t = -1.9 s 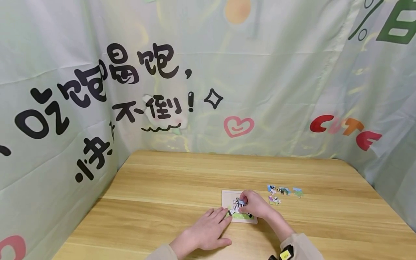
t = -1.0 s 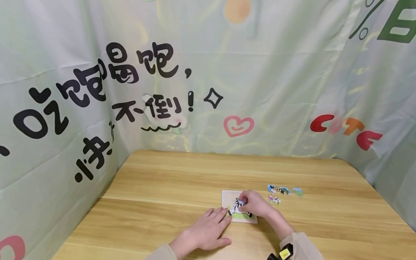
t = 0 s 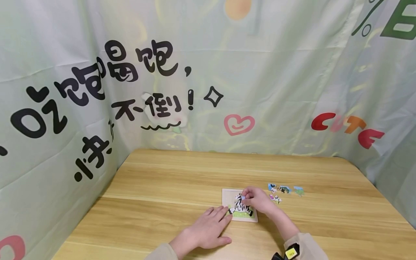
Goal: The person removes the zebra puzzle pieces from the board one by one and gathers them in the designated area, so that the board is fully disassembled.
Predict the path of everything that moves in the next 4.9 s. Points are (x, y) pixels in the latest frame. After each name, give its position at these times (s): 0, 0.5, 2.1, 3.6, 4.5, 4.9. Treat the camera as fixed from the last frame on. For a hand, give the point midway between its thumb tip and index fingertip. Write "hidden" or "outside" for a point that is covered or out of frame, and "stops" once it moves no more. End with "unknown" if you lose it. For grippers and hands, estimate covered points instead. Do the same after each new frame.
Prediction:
zebra striped body puzzle piece: (239, 200) (262, 199) (288, 202) stops
right hand: (246, 201) (268, 199) (294, 201) (252, 207) (254, 207) (254, 203)

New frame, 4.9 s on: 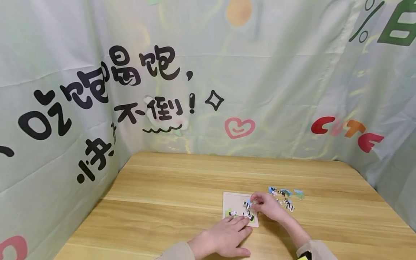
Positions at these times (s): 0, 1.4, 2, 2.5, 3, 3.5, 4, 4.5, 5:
blue zebra rump puzzle piece: (248, 205) (303, 207) stops
right hand: (255, 206) (310, 205) (309, 205) (302, 201) (276, 197) (249, 202) (239, 216) stops

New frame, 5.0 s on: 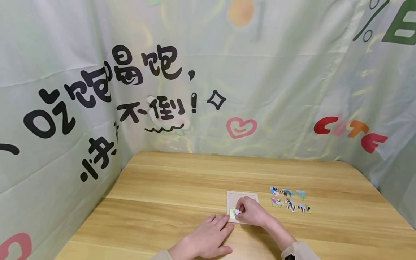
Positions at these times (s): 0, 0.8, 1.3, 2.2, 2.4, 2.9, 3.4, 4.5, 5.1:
green corner puzzle piece with front hoof: (235, 213) (236, 213) (241, 208) (281, 214) stops
right hand: (241, 217) (241, 213) (247, 208) (286, 215) (285, 215) (283, 217) (279, 212) (251, 217) (251, 216)

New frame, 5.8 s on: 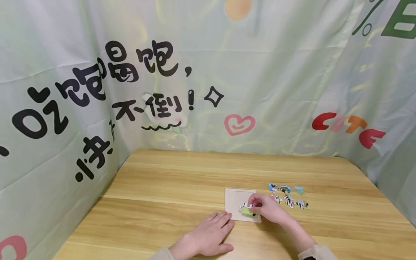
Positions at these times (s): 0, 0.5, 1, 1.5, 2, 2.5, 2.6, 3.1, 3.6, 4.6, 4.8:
grass edge puzzle piece with zebra legs: (246, 210) (275, 208) (296, 215) stops
right hand: (253, 210) (280, 209) (300, 214) (299, 213) (298, 218) (296, 216) (294, 214) (271, 208) (258, 215) (261, 213) (267, 212)

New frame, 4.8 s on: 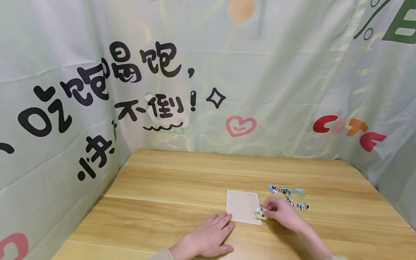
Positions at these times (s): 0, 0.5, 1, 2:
green corner puzzle piece with hind leg: (261, 213) (292, 214) (310, 219) hidden
right hand: (268, 213) (298, 215) (318, 219) unknown

